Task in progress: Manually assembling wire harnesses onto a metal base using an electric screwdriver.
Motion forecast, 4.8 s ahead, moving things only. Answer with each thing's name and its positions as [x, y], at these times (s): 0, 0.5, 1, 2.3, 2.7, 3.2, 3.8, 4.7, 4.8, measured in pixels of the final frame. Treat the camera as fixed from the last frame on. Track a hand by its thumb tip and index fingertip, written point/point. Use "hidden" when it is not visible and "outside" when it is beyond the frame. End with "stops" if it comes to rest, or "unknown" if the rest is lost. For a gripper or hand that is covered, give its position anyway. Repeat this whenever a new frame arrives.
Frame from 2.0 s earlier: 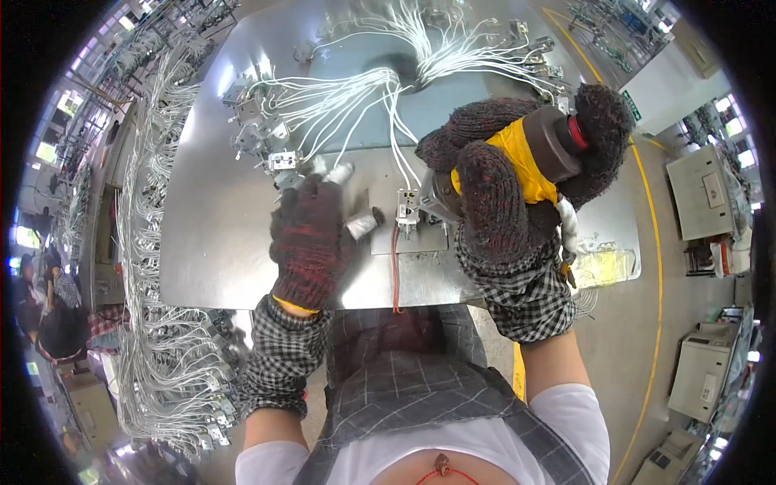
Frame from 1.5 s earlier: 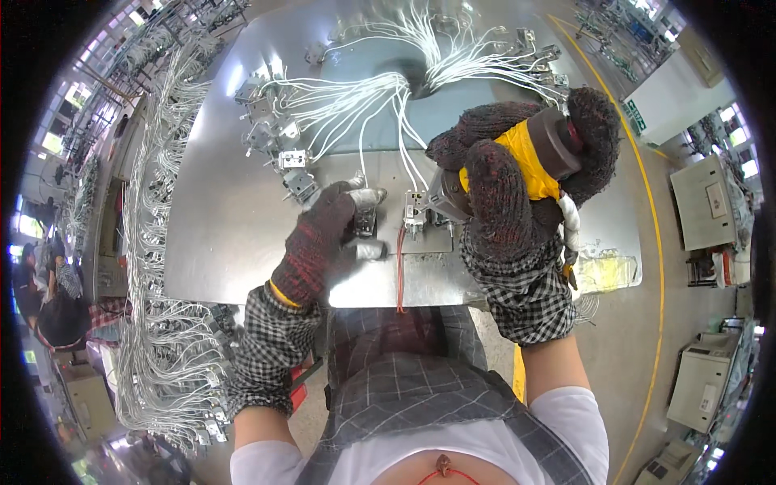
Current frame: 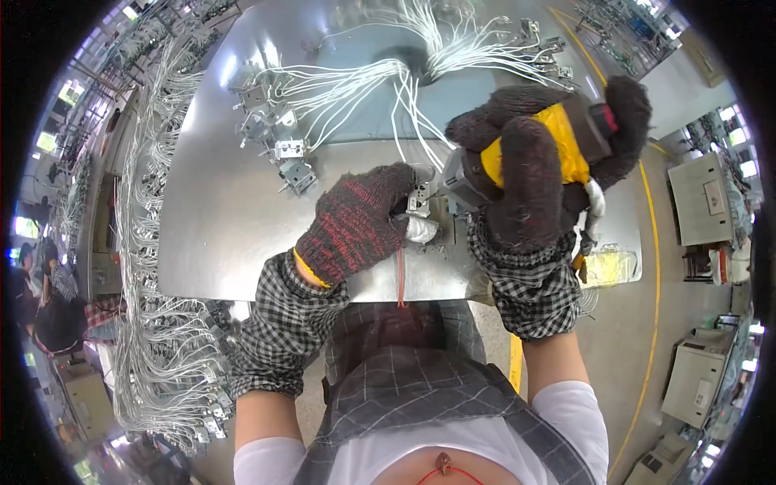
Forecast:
electric screwdriver with yellow tape: [533, 148] [518, 158] [527, 159] [558, 147] [535, 156] [529, 156] [580, 151] [524, 163] [523, 163]
metal thermostat with white wire: [420, 200] [418, 200] [443, 226] [443, 226] [443, 226] [443, 226] hidden hidden hidden
metal thermostat with white wire: hidden hidden hidden [403, 191] [418, 198] [416, 199] [416, 199] hidden hidden
metal thermostat with white wire: hidden hidden hidden [299, 164] [299, 164] [356, 174] [416, 187] [415, 200] [415, 200]
left hand: [438, 234]/[415, 182] [434, 232]/[412, 181] [326, 126]/[305, 71] [429, 223]/[407, 172] [424, 229]/[415, 177] [328, 180]/[330, 141] [438, 218]/[424, 163] [371, 222]/[372, 164] [342, 225]/[360, 177]
right hand: [536, 133]/[607, 81] [484, 145]/[581, 82] [549, 129]/[506, 102] [565, 123]/[642, 87] [489, 148]/[567, 83] [539, 145]/[525, 102] [610, 126]/[661, 107] [520, 145]/[535, 91] [524, 149]/[533, 94]

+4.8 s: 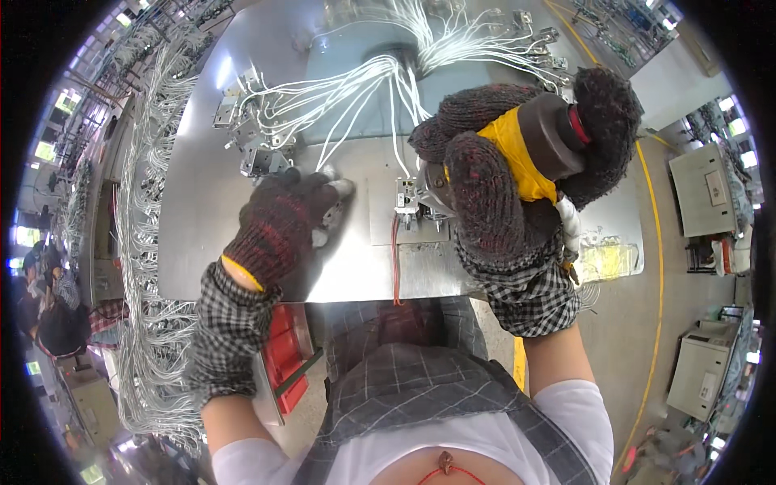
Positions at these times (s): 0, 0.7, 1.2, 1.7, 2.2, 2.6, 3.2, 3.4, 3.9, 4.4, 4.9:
electric screwdriver with yellow tape: [512, 155] [558, 142] [506, 150] [533, 143] [527, 143] [514, 153] [559, 136] [570, 132] [490, 131] [502, 117] [500, 105]
metal thermostat with white wire: [331, 215] [404, 192] [407, 195] [413, 199] [413, 199] hidden hidden hidden hidden hidden hidden
metal thermostat with white wire: hidden hidden hidden hidden [352, 200] [460, 184] [460, 184] [460, 184] hidden hidden hidden
metal thermostat with white wire: hidden hidden hidden hidden hidden hidden [388, 182] [394, 185] [463, 214] stops
metal thermostat with white wire: hidden hidden hidden hidden hidden hidden hidden hidden hidden [357, 160] [383, 177]
left hand: [335, 224]/[351, 175] [415, 213]/[402, 175] [419, 221]/[398, 178] [291, 166]/[276, 131] [370, 230]/[360, 177] [349, 187]/[339, 139] [416, 214]/[400, 151] [418, 216]/[401, 159] [344, 177]/[357, 141] [355, 170]/[366, 140] [409, 205]/[384, 163]
right hand: [511, 140]/[520, 83] [526, 136]/[578, 108] [462, 135]/[552, 56] [523, 128]/[613, 65] [510, 130]/[604, 69] [475, 148]/[566, 72] [592, 93]/[652, 81] [590, 93]/[634, 71] [471, 98]/[550, 25] [464, 102]/[509, 38] [455, 99]/[500, 31]

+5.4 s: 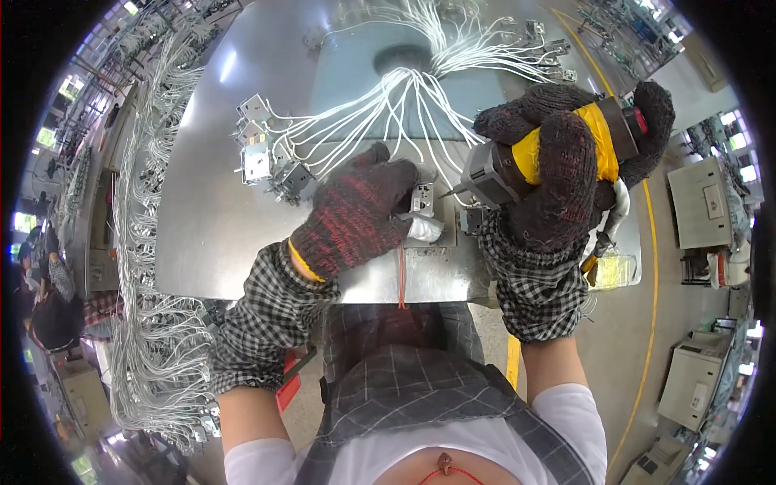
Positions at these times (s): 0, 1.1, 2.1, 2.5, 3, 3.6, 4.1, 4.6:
electric screwdriver with yellow tape: [552, 150] [595, 155] [541, 159] [533, 163] [525, 154] [578, 152] [528, 163] [536, 165]
metal thermostat with white wire: [421, 200] [478, 211] hidden hidden hidden hidden hidden hidden
metal thermostat with white wire: hidden [442, 206] [420, 203] [418, 204] [418, 204] [418, 204] hidden hidden
metal thermostat with white wire: hidden hidden hidden hidden hidden [412, 199] [423, 210] [425, 210]
left hand: [435, 232]/[422, 173] [449, 240]/[438, 175] [436, 235]/[419, 180] [332, 173]/[334, 117] [388, 216]/[388, 178] [434, 230]/[423, 169] [427, 228]/[417, 179] [335, 208]/[349, 148]
right hand: [540, 131]/[615, 92] [614, 131]/[665, 102] [492, 165]/[564, 108] [494, 152]/[580, 80] [477, 138]/[583, 67] [606, 131]/[652, 90] [521, 148]/[600, 80] [506, 152]/[534, 83]

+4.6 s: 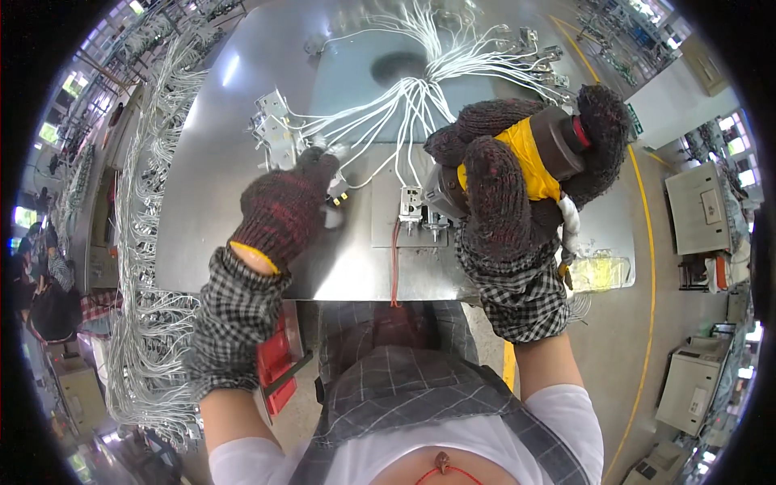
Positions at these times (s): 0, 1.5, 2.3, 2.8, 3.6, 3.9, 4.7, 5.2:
electric screwdriver with yellow tape: [515, 161] [578, 155] [531, 149] [512, 162] [563, 147] [549, 148] [518, 162] [517, 158]
metal thermostat with white wire: hidden [413, 188] [409, 196] [446, 207] [446, 207] [446, 207] hidden hidden
left hand: [331, 208]/[345, 151] [437, 224]/[423, 169] [429, 237]/[409, 179] [335, 157]/[317, 107] [411, 222]/[415, 159] [428, 229]/[413, 166] [408, 228]/[418, 180] [328, 164]/[314, 123]
right hand: [485, 148]/[514, 85] [615, 138]/[663, 115] [531, 128]/[616, 92] [557, 164]/[548, 102] [554, 110]/[627, 77] [570, 126]/[630, 94] [484, 136]/[591, 89] [489, 128]/[582, 79]

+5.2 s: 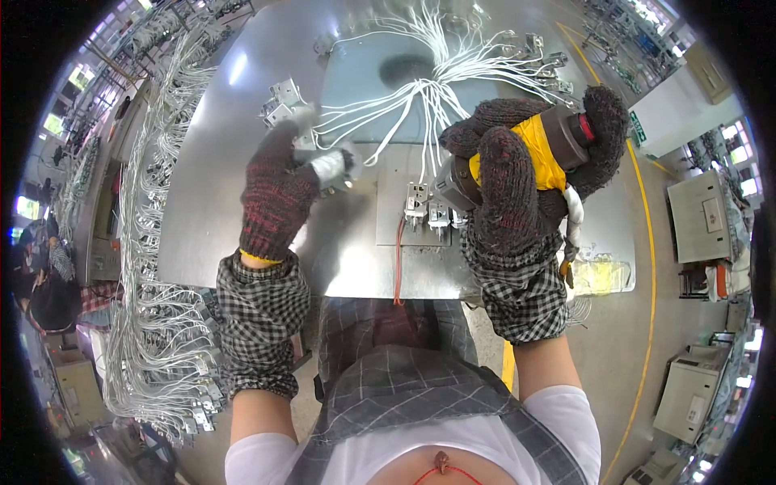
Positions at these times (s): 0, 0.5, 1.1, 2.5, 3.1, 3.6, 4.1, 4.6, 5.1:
electric screwdriver with yellow tape: [521, 158] [566, 152] [519, 154] [561, 150] [527, 153] [509, 157] [510, 160] [518, 160] [568, 149]
metal thermostat with white wire: hidden [431, 192] [417, 200] hidden hidden hidden hidden hidden hidden
metal thermostat with white wire: hidden hidden hidden [288, 136] [288, 136] [288, 136] [287, 126] [358, 185] [428, 195]
left hand: [336, 160]/[322, 120] [429, 219]/[425, 173] [401, 226]/[402, 167] [428, 225]/[419, 168] [430, 232]/[410, 174] [419, 220]/[410, 169] [305, 144]/[296, 103] [383, 212]/[370, 161] [439, 229]/[434, 167]
right hand: [495, 128]/[585, 83] [552, 123]/[623, 93] [473, 137]/[573, 78] [563, 113]/[635, 75] [534, 136]/[614, 94] [461, 149]/[539, 84] [482, 138]/[590, 86] [480, 139]/[597, 92] [600, 117]/[637, 89]

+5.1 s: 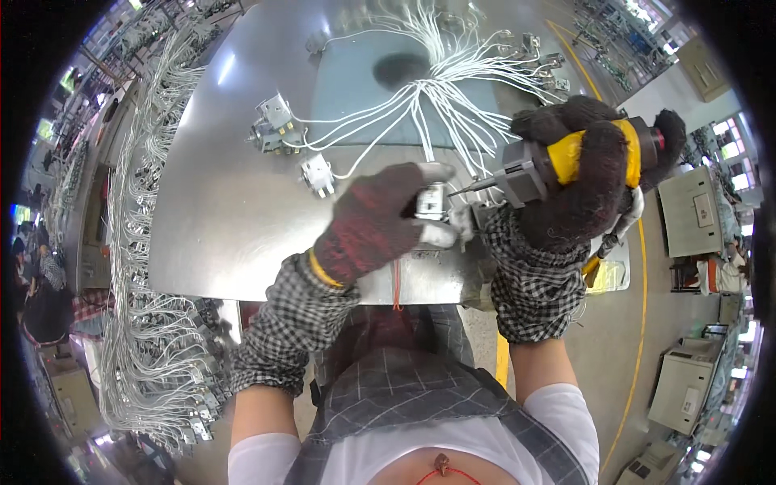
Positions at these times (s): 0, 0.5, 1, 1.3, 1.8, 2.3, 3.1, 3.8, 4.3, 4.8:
electric screwdriver with yellow tape: [576, 158] [548, 164] [526, 170] [528, 168] [579, 162] [545, 162] [516, 168] [529, 165] [550, 163] [546, 169]
metal thermostat with white wire: [274, 112] [274, 112] [278, 101] [280, 97] [438, 204] [417, 203] stops
metal thermostat with white wire: hidden hidden hidden hidden hidden hidden [353, 197] [380, 210] [417, 206] [420, 204]
left hand: [440, 234]/[434, 170] [432, 237]/[419, 179] [361, 142]/[345, 89] [296, 116]/[290, 89] [444, 238]/[439, 172] [428, 237]/[414, 186] [351, 216]/[366, 176] [418, 240]/[409, 182] [435, 243]/[417, 183] [435, 238]/[417, 182]
right hand: [612, 128]/[645, 99] [551, 137]/[632, 104] [482, 150]/[591, 98] [544, 149]/[548, 95] [602, 134]/[648, 100] [534, 130]/[614, 97] [487, 152]/[507, 104] [510, 138]/[559, 92] [540, 136]/[618, 108] [529, 142]/[618, 99]

